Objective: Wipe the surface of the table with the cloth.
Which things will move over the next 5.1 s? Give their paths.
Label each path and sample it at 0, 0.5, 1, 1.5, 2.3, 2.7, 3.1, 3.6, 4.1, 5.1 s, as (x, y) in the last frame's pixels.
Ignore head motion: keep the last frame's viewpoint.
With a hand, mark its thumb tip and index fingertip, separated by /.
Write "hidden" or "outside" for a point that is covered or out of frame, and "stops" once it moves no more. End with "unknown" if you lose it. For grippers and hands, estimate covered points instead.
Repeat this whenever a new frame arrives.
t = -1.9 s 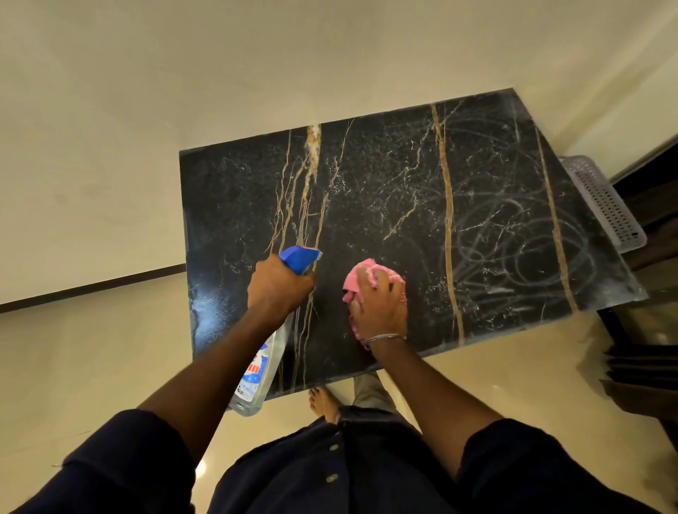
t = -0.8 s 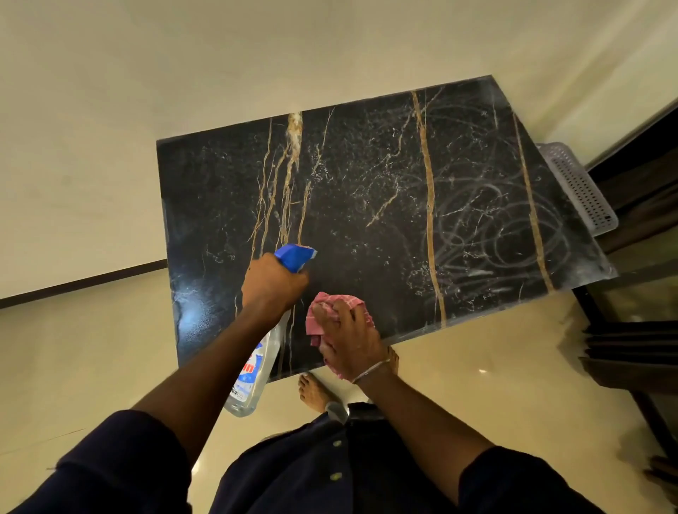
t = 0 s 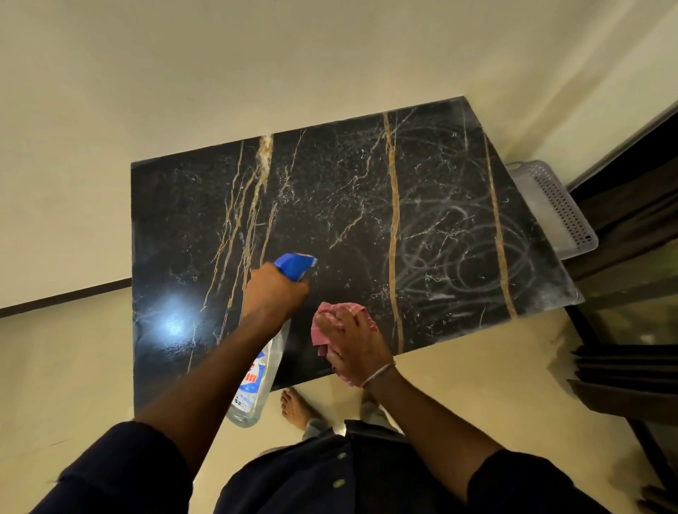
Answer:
clear spray bottle with blue nozzle: (270, 349) (287, 343) (268, 324) (246, 300) (224, 295) (220, 290) (221, 286) (224, 283) (230, 273) (228, 263)
pink checked cloth: (336, 322) (402, 281) (387, 269) (327, 269) (300, 256) (386, 225) (288, 239) (380, 208) (353, 207) (374, 185)
left hand: (301, 280)/(289, 272) (309, 270)/(296, 268) (288, 248)/(275, 247) (272, 231)/(261, 228) (252, 229)/(241, 226) (247, 225)/(236, 224) (246, 222)/(235, 222) (249, 219)/(238, 218) (256, 212)/(245, 211) (252, 206)/(242, 205)
right hand: (328, 351)/(322, 315) (386, 297)/(397, 272) (376, 287)/(384, 263) (314, 298)/(319, 268) (299, 282)/(294, 258) (380, 238)/(383, 219) (287, 264)/(284, 243) (370, 221)/(382, 205) (349, 223)/(350, 204) (365, 197)/(374, 181)

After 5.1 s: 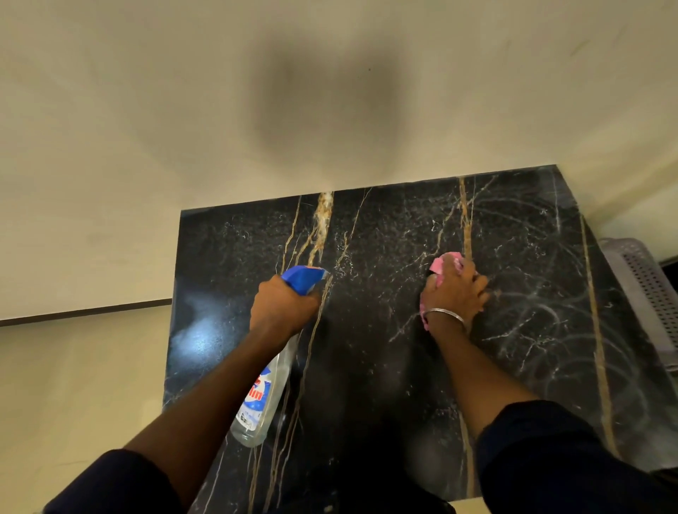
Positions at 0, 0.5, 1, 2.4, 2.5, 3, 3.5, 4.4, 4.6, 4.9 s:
clear spray bottle with blue nozzle: (278, 364) (274, 356) (283, 358) (344, 332) (354, 333) (376, 354) (364, 341) (361, 306) (365, 306) (373, 301)
pink checked cloth: (447, 268) (349, 264) (407, 256) (436, 250) (444, 258) (451, 274) (444, 237) (467, 192) (413, 194) (460, 186)
left hand: (311, 294)/(299, 290) (308, 286)/(296, 283) (315, 289)/(304, 285) (379, 262)/(362, 255) (388, 263)/(376, 257) (406, 283)/(399, 275) (398, 263)/(381, 267) (382, 233)/(369, 237) (383, 234)/(369, 238) (391, 229)/(378, 235)
right hand: (435, 281)/(447, 263) (346, 284)/(344, 260) (400, 268)/(408, 249) (451, 225)/(425, 222) (460, 235)/(432, 229) (469, 255)/(445, 246) (440, 225)/(439, 208) (446, 203)/(459, 182) (400, 216)/(403, 192) (448, 205)/(449, 180)

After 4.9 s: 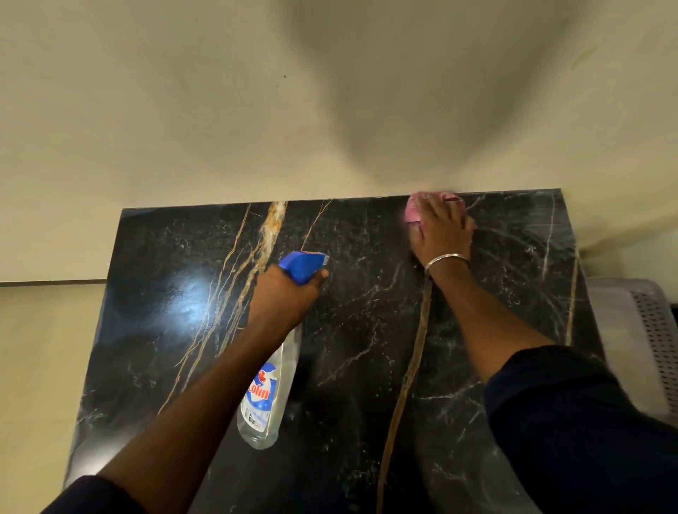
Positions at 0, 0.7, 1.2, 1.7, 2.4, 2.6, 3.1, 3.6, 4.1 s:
clear spray bottle with blue nozzle: (283, 356) (302, 369) (314, 383) (315, 384) (318, 406) (318, 412) (327, 423) (320, 441) (312, 455)
pink checked cloth: (432, 209) (421, 225) (424, 240) (472, 254) (433, 283) (480, 283) (404, 308) (418, 318) (466, 335)
left hand: (320, 269)/(307, 274) (340, 279)/(326, 283) (353, 289)/(338, 292) (351, 303)/(341, 305) (357, 320)/(343, 318) (356, 327)/(344, 328) (364, 338)/(352, 337) (361, 354)/(347, 353) (353, 369)/(341, 366)
right hand: (416, 230)/(422, 200) (411, 249)/(414, 220) (402, 261)/(414, 231) (452, 277)/(461, 249) (421, 314)/(426, 281) (454, 306)/(467, 274) (398, 342)/(397, 309) (397, 349)/(408, 314) (449, 363)/(459, 331)

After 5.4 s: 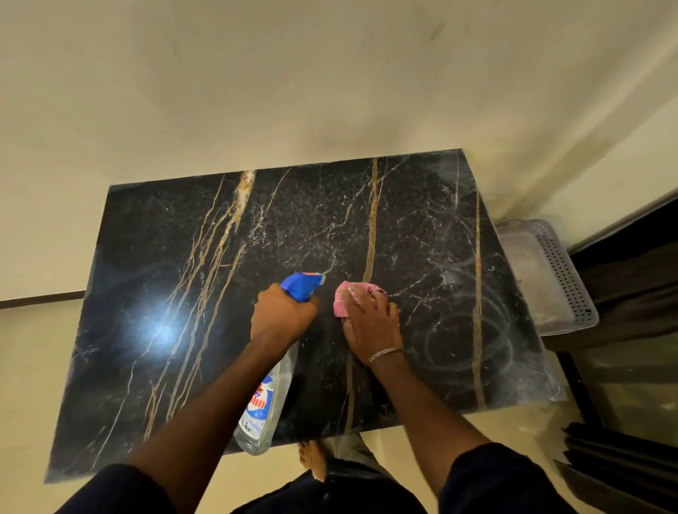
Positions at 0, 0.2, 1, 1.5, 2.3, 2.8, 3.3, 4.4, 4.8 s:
clear spray bottle with blue nozzle: (281, 371) (283, 374) (282, 406) (278, 421) (281, 439) (299, 441) (325, 429) (388, 387) (393, 389)
pink checked cloth: (354, 297) (423, 290) (419, 316) (345, 342) (345, 369) (444, 373) (416, 376) (533, 357) (421, 352)
left hand: (312, 299)/(300, 296) (314, 302)/(301, 299) (317, 332)/(305, 328) (310, 342)/(299, 336) (318, 360)/(309, 358) (338, 364)/(330, 359) (363, 355)/(355, 352) (425, 318)/(413, 313) (424, 318)/(411, 317)
right hand: (348, 327)/(350, 298) (411, 314)/(418, 290) (406, 340)/(413, 313) (332, 382)/(338, 343) (327, 412)/(335, 371) (429, 398)/(437, 370) (413, 419)/(407, 379) (522, 383)/(524, 352) (414, 394)/(409, 351)

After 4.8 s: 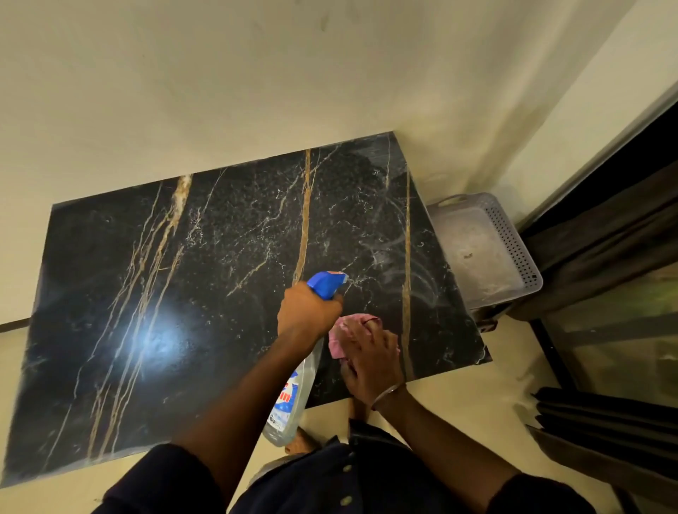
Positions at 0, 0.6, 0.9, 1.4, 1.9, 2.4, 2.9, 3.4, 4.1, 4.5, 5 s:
clear spray bottle with blue nozzle: (307, 367) (309, 357) (293, 358) (273, 344) (236, 343) (236, 324) (241, 315) (241, 310) (255, 300) (257, 295) (247, 292)
pink checked cloth: (351, 331) (420, 294) (335, 312) (425, 269) (325, 291) (393, 252) (344, 265) (362, 247) (355, 260) (353, 246) (355, 232)
left hand: (335, 297)/(325, 297) (333, 287)/(323, 288) (313, 287)/(305, 291) (295, 274)/(286, 277) (265, 272)/(256, 271) (264, 258)/(257, 256) (266, 250)/(259, 250) (267, 246)/(259, 245) (291, 245)/(283, 239) (291, 237)/(284, 232) (276, 231)/(269, 229)
right hand: (344, 371)/(339, 331) (399, 319)/(413, 292) (327, 353)/(323, 316) (410, 291)/(425, 269) (325, 320)/(320, 292) (381, 271)/(395, 248) (342, 287)/(337, 262) (352, 267)/(359, 244) (361, 244)/(336, 240) (352, 223)/(344, 220) (351, 253)/(352, 232)

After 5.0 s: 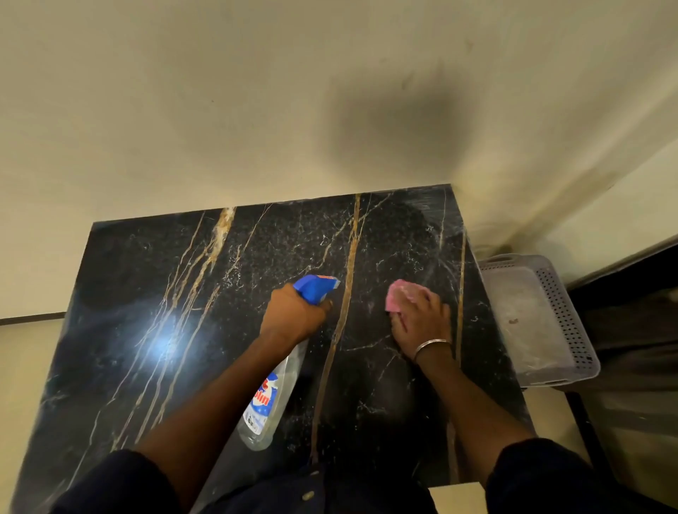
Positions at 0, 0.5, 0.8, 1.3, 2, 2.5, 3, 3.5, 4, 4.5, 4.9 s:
clear spray bottle with blue nozzle: (289, 367) (286, 359) (283, 353) (284, 345) (281, 317) (283, 293) (284, 290) (287, 288) (299, 296) (305, 317) (319, 334)
pink checked cloth: (404, 296) (351, 294) (435, 270) (360, 268) (358, 249) (358, 209) (447, 193) (372, 207) (437, 219) (436, 237) (464, 274)
left hand: (326, 299)/(318, 295) (319, 293)/(310, 288) (317, 290)/(309, 284) (317, 284)/(308, 276) (310, 260)/(301, 254) (310, 241)/(302, 237) (308, 237)/(301, 231) (312, 235)/(304, 231) (324, 240)/(316, 235) (335, 257)/(326, 251) (351, 270)/(343, 265)
right hand: (397, 319)/(400, 295) (345, 324)/(346, 297) (427, 288)/(434, 268) (359, 292)/(359, 268) (357, 271)/(357, 249) (354, 224)/(358, 205) (445, 202)/(450, 190) (373, 225)/(369, 206) (429, 235)/(434, 218) (429, 258)/(427, 236) (451, 295)/(453, 272)

